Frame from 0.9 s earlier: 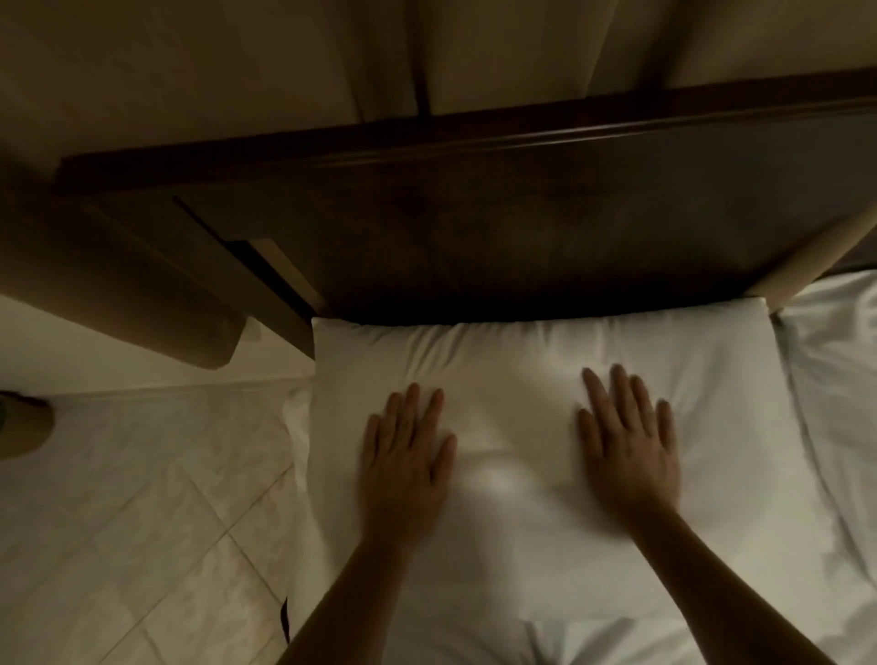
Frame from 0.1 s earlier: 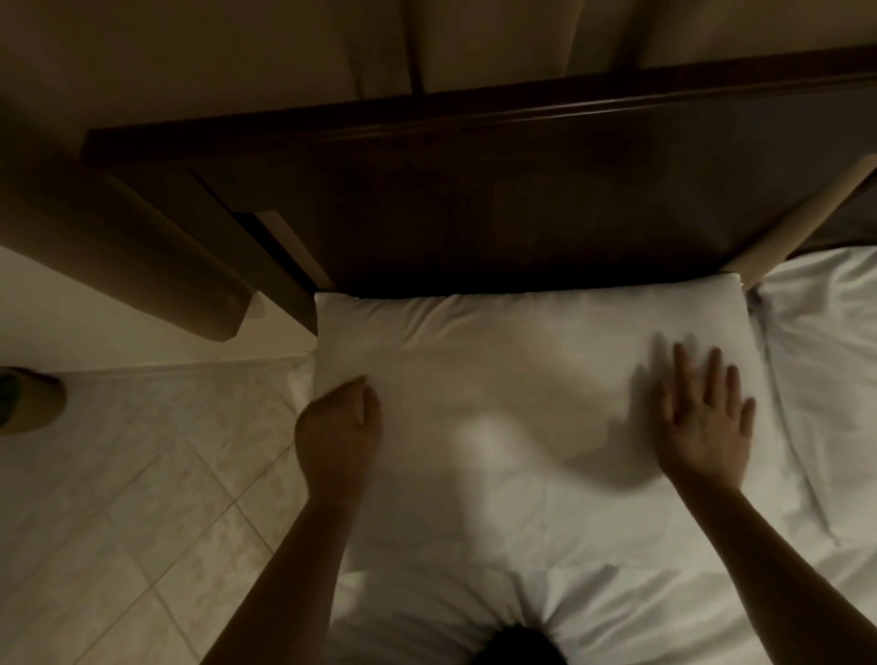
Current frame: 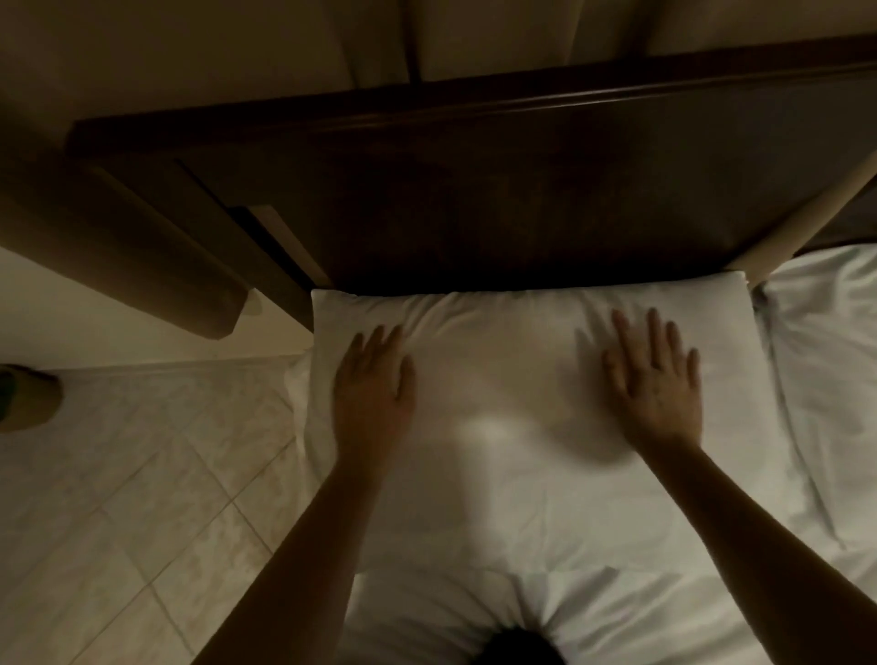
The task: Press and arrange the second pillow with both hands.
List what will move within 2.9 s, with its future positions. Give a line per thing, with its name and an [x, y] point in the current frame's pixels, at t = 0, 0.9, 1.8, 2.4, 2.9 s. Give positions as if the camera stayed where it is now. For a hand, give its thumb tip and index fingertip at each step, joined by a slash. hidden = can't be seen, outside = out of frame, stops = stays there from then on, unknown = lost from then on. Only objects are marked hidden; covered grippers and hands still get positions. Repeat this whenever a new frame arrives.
left hand: [407, 358]/[396, 329] [484, 354]/[474, 313] [379, 423]/[364, 385] [481, 353]/[474, 314] [473, 353]/[462, 314]
right hand: [613, 355]/[628, 313] [543, 345]/[556, 307] [684, 417]/[702, 383] [549, 339]/[555, 304] [593, 319]/[612, 291]

